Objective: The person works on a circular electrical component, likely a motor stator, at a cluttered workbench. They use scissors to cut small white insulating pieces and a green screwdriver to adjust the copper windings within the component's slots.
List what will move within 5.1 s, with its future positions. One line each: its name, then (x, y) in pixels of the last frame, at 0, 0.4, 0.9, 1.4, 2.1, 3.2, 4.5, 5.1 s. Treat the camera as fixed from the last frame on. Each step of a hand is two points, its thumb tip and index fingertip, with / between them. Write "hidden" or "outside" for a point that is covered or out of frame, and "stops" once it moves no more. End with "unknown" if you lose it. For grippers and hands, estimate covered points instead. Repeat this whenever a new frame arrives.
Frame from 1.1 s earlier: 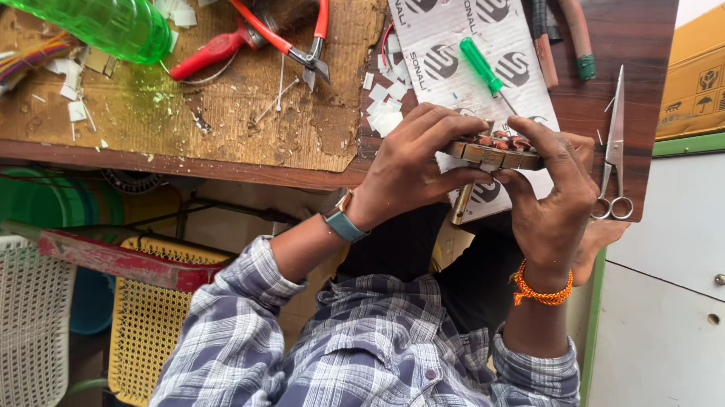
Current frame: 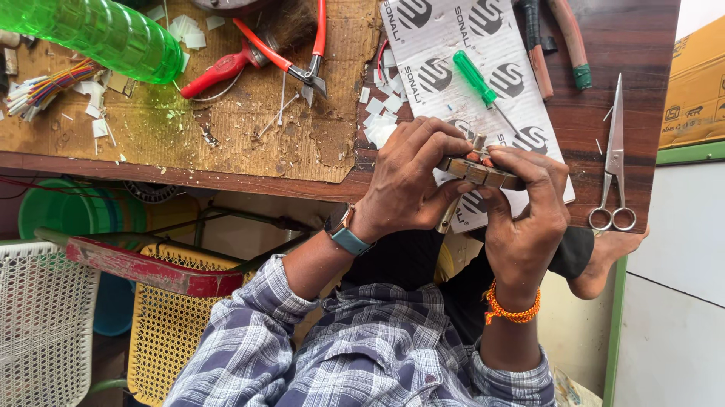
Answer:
round motor stator with copper windings: (480, 171) (476, 178) (475, 177) (474, 176) (472, 173) (480, 188) (469, 114) (478, 114)
green-handled screwdriver: (485, 90) (485, 90) (485, 90) (485, 90) (485, 90) (485, 90) (475, 81) (523, 41)
left hand: (474, 186)/(467, 149) (467, 202)/(467, 164) (468, 206)/(466, 172) (469, 207)/(463, 175) (466, 202)/(459, 172) (464, 205)/(465, 180) (460, 144)/(457, 100) (467, 147)/(470, 104)
right hand: (470, 179)/(497, 154) (469, 196)/(492, 172) (475, 194)/(495, 183) (476, 193)/(494, 184) (474, 190)/(493, 179) (495, 195)/(506, 176) (480, 75)/(447, 39) (537, 50)/(528, 26)

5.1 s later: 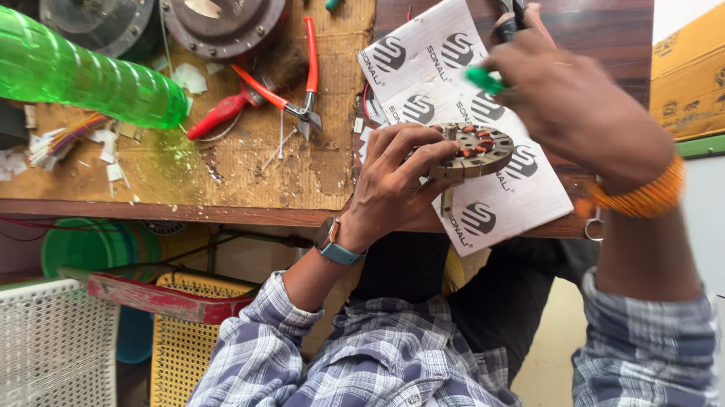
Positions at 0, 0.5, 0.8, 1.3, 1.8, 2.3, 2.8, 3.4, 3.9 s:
round motor stator with copper windings: (459, 151) (459, 152) (458, 157) (457, 159) (451, 157) (447, 156) (443, 142) stops
green-handled screwdriver: (494, 84) (600, 210) (600, 223) (547, 222) (508, 223) (598, 247) (543, 178) (520, 177) (519, 166)
left hand: (452, 180)/(450, 144) (450, 184)/(445, 146) (443, 183)/(444, 152) (448, 194)/(449, 153) (455, 190)/(459, 149) (457, 189)/(455, 138) (444, 181)/(455, 122) (446, 178)/(458, 129) (447, 177)/(464, 137)
right hand: (508, 90)/(497, 70) (606, 217)/(619, 200) (601, 226)/(618, 206) (528, 217)/(576, 215) (483, 215)/(507, 205) (556, 240)/(601, 223) (515, 172)/(555, 167) (492, 162)/(524, 162) (490, 150)/(521, 145)

